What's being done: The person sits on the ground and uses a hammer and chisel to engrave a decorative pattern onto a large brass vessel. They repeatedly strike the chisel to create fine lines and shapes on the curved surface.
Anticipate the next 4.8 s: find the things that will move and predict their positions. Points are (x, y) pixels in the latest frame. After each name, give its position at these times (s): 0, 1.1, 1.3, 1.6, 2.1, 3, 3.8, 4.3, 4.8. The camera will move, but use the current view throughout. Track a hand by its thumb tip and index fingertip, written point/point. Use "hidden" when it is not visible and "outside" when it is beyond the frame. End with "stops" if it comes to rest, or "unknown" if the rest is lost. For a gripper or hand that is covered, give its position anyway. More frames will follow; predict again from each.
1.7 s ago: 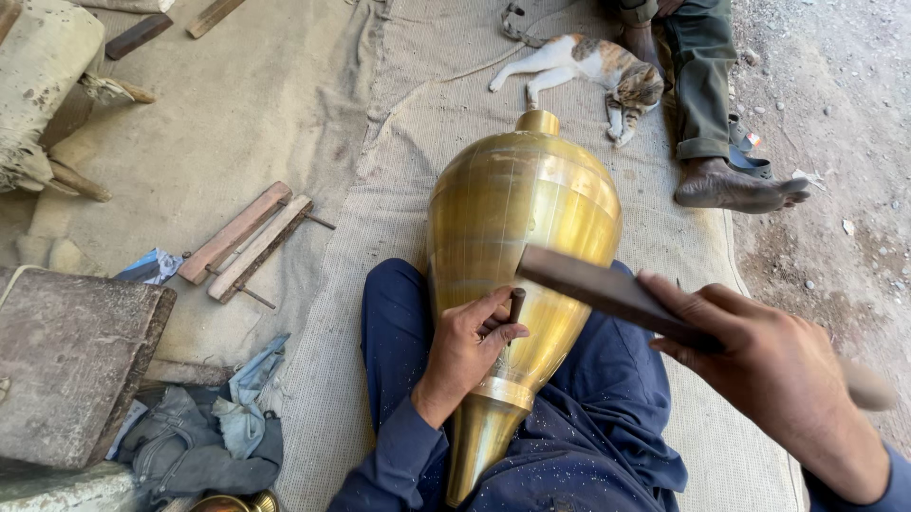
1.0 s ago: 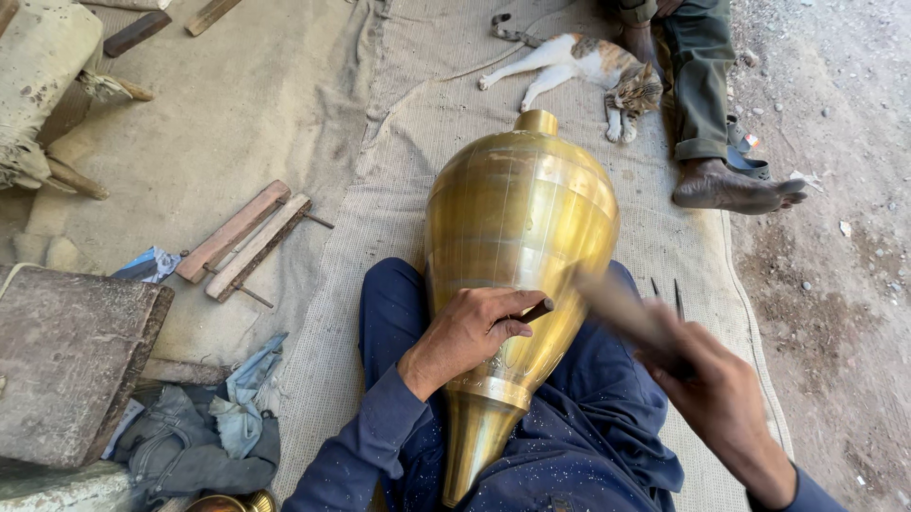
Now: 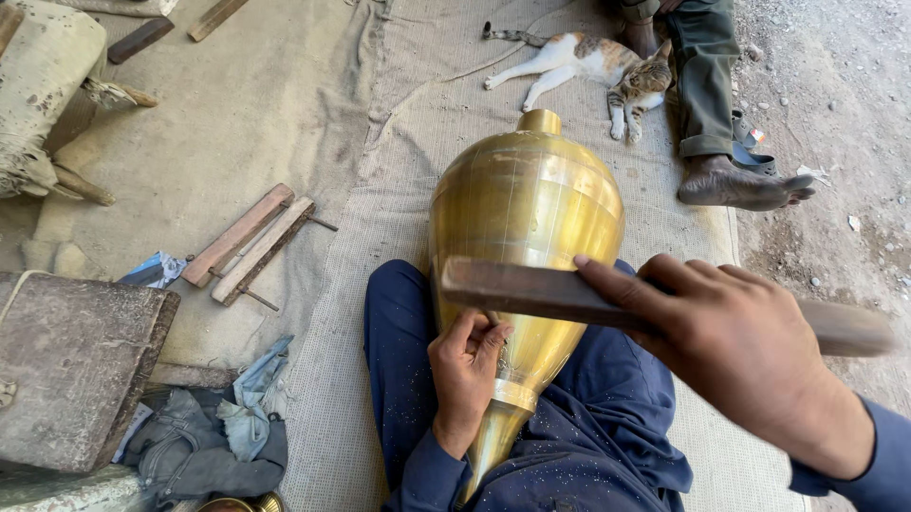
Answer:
dark wooden mallet stick: (662, 306) (682, 406) hidden hidden hidden hidden (699, 373) (649, 282) (695, 318)
small metal chisel: (494, 324) (397, 355) (395, 356) (417, 341) (428, 338) (403, 351) (476, 318) (482, 311) (500, 316)
left hand: (510, 324)/(499, 323) (409, 352)/(391, 333) (407, 353)/(391, 338) (430, 340)/(412, 326) (439, 337)/(415, 325) (417, 351)/(402, 341) (491, 324)/(463, 289) (501, 321)/(475, 283) (516, 324)/(499, 281)
right hand: (632, 336)/(589, 264) (650, 403)/(680, 414) (655, 422)/(666, 400) (659, 287)/(664, 271) (642, 162)/(574, 168) (656, 326)/(661, 312) (672, 368)/(691, 329) (621, 312)/(609, 223) (638, 328)/(601, 255)

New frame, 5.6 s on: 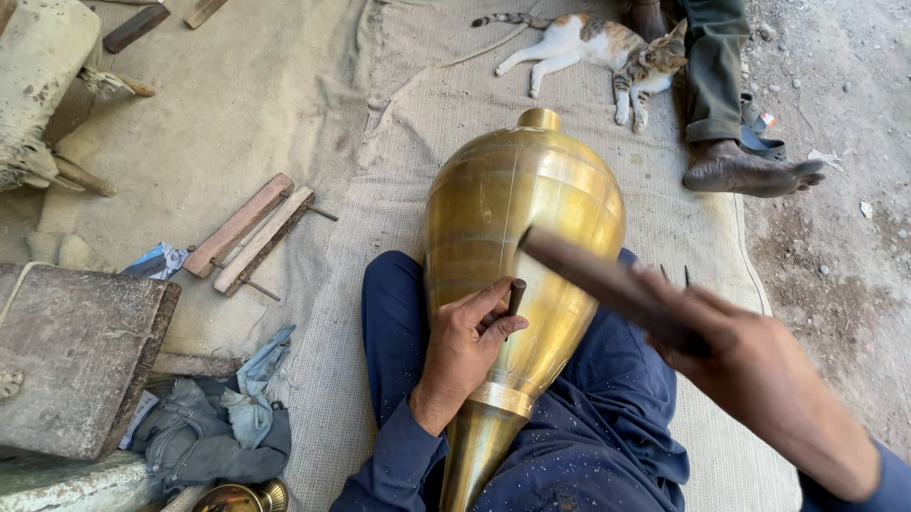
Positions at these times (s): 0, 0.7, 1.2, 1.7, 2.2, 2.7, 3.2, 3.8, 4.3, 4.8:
dark wooden mallet stick: (680, 324) (698, 347) (685, 339) (695, 362) (682, 351) (678, 358) (698, 365) (684, 357) (690, 366) (690, 379)
small metal chisel: (512, 306) (514, 318) (515, 316) (513, 322) (513, 323) (508, 328) (507, 337) (503, 337) (496, 348) (486, 345)
left hand: (528, 324)/(518, 276) (529, 333)/(522, 276) (529, 335)/(521, 287) (527, 341)/(523, 290) (526, 342)/(519, 289) (526, 343)/(515, 300) (521, 346)/(517, 309) (521, 349)/(508, 322) (515, 351)/(503, 333) (504, 350)/(493, 321)
right hand: (648, 355)/(624, 275) (651, 373)/(634, 294) (648, 361)/(651, 278) (651, 375)/(634, 300) (648, 376)/(640, 295) (650, 391)/(628, 318) (643, 383)/(622, 308) (646, 386)/(614, 314) (655, 378)/(602, 307) (657, 400)/(616, 323)

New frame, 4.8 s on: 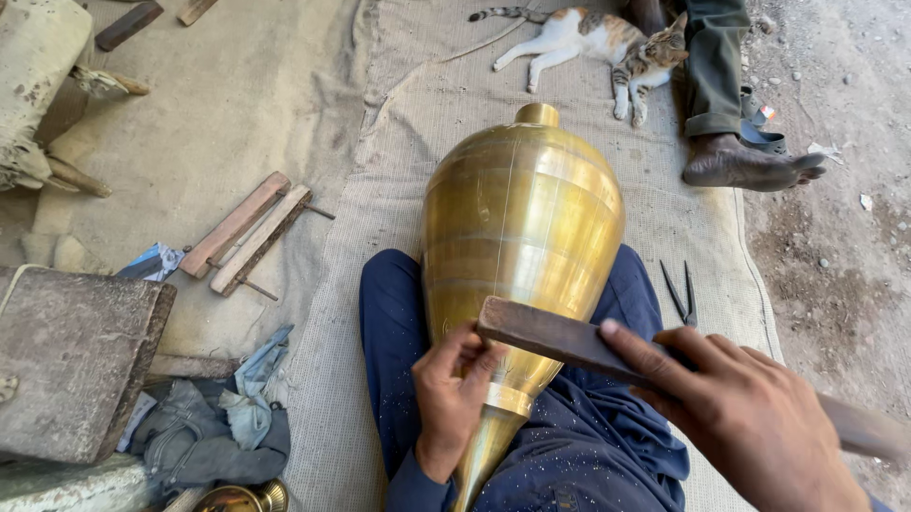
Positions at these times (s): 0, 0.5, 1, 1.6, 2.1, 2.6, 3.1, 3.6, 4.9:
dark wooden mallet stick: (690, 375) (638, 383) (673, 361) (687, 338) (693, 347) (687, 334) (680, 342) (693, 343) (666, 396)
small metal chisel: (485, 343) (528, 307) (539, 309) (521, 303) (517, 304) (513, 307) (513, 309) (513, 317) (501, 316)
left hand: (503, 348)/(492, 319) (534, 331)/(546, 283) (540, 332)/(556, 289) (528, 322)/(527, 276) (527, 326)/(519, 277) (526, 329)/(517, 279) (525, 333)/(516, 284) (525, 333)/(516, 285) (516, 335)/(509, 292)
right hand: (657, 397)/(616, 320) (615, 395)/(636, 327) (637, 381)/(661, 313) (650, 372)/(646, 285) (650, 366)/(642, 287) (641, 350)/(644, 269) (647, 369)/(632, 292) (646, 368)/(640, 293) (628, 409)/(640, 382)

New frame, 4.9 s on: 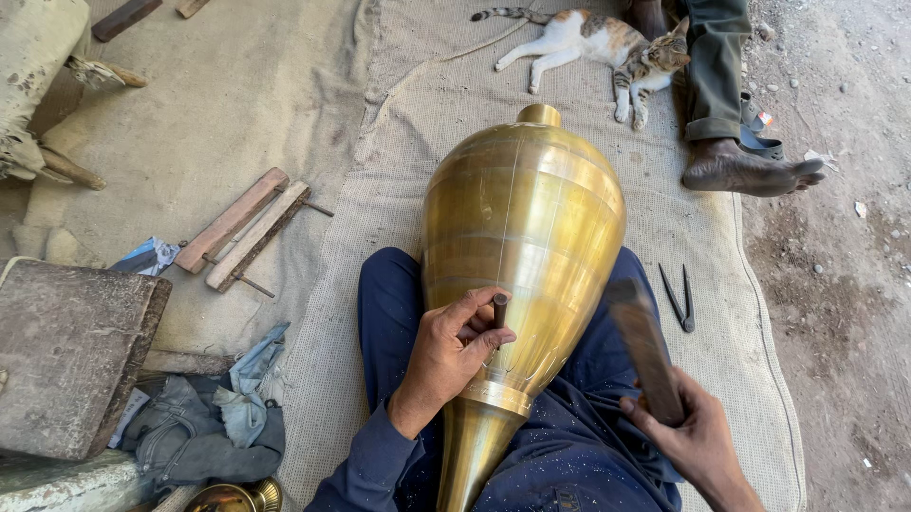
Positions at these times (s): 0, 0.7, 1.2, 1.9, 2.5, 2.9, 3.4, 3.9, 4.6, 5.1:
dark wooden mallet stick: (662, 398) (680, 355) (682, 369) (691, 378) (685, 384) (681, 390) (692, 404) (671, 417) (652, 334) (660, 348)
small metal chisel: (500, 316) (514, 317) (513, 320) (517, 324) (521, 330) (523, 331) (525, 341) (529, 350) (464, 348) (465, 363)
left hand: (514, 336)/(508, 293) (523, 339)/(518, 295) (521, 341)/(522, 295) (524, 346)/(526, 303) (528, 354)/(529, 311) (527, 356)/(532, 310) (527, 363)/(537, 324) (525, 369)/(539, 332) (489, 345)/(471, 336) (496, 351)/(488, 342)
right hand: (624, 411)/(636, 385) (645, 374)/(644, 291) (647, 391)/(645, 313) (645, 394)/(653, 311) (642, 403)/(653, 318) (642, 408)/(652, 327) (657, 422)/(671, 342) (642, 429)/(662, 359) (629, 368)/(588, 296) (673, 381)/(574, 333)

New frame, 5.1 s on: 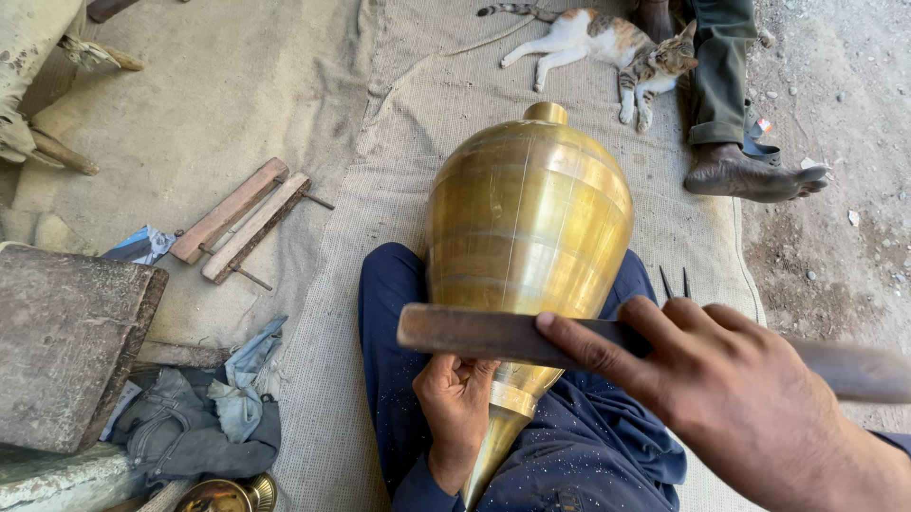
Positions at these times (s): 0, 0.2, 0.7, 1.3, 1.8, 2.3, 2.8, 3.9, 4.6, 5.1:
dark wooden mallet stick: (662, 351) (667, 351) (708, 354) (694, 350) (637, 338) (682, 365) (684, 353) (694, 336) (692, 345) (684, 341)
small metal chisel: (465, 361) (472, 354) (511, 336) (520, 334) (461, 368) (462, 368) (469, 366) (516, 316) (521, 317) (522, 321)
left hand: (497, 350)/(488, 340) (505, 347)/(499, 331) (522, 349)/(529, 313) (532, 351)/(530, 311) (491, 352)/(480, 340) (491, 360)/(475, 348) (499, 353)/(494, 348) (528, 336)/(525, 280) (532, 339)/(525, 295) (530, 346)/(529, 297)
right hand: (675, 384)/(576, 334) (688, 381)/(601, 327) (678, 383)/(674, 305) (664, 377)/(659, 300) (650, 361)/(569, 308) (639, 370)/(550, 330) (661, 386)/(596, 321) (657, 362)/(644, 281) (654, 374)/(650, 287) (658, 379)/(650, 295)

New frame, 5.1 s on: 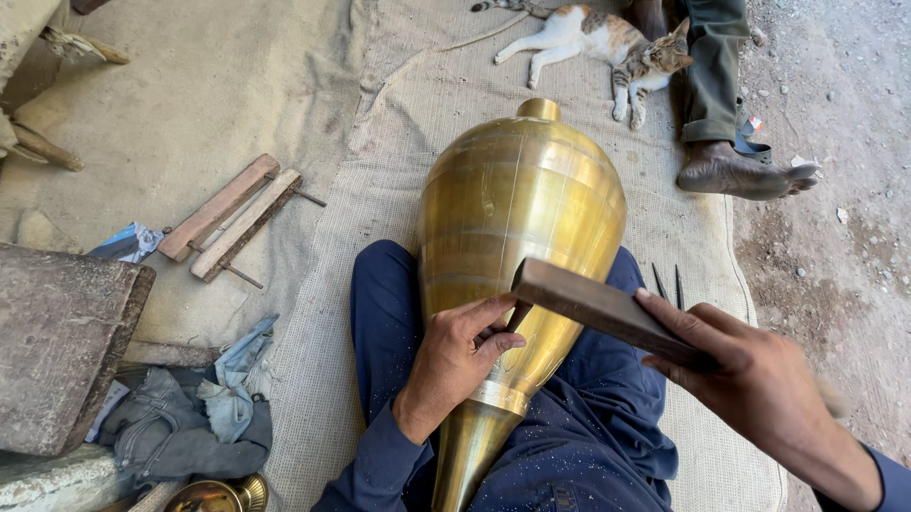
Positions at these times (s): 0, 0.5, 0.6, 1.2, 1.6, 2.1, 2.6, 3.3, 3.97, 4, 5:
dark wooden mallet stick: (676, 338) (677, 342) (673, 339) (690, 314) (632, 311) (689, 320) (696, 326) (678, 311) (705, 314) stops
small metal chisel: (515, 319) (511, 324) (509, 325) (473, 323) (476, 326) (491, 324) (504, 314) (478, 317) (521, 302) (525, 302) (500, 302)
left hand: (523, 344)/(523, 295) (521, 344)/(518, 297) (518, 346)/(517, 297) (493, 329)/(469, 297) (496, 325)/(481, 312) (508, 329)/(490, 292) (518, 333)/(509, 288) (497, 313)/(483, 314) (529, 324)/(531, 281) (530, 324)/(534, 282) (517, 317)/(504, 277)
right hand: (651, 376)/(643, 293) (654, 375)/(639, 299) (642, 373)/(632, 294) (649, 341)/(609, 274) (657, 340)/(570, 286) (647, 353)/(606, 285) (655, 360)/(629, 279) (652, 335)/(581, 264) (670, 343)/(679, 261) (667, 342)/(685, 258) (652, 333)/(627, 259)

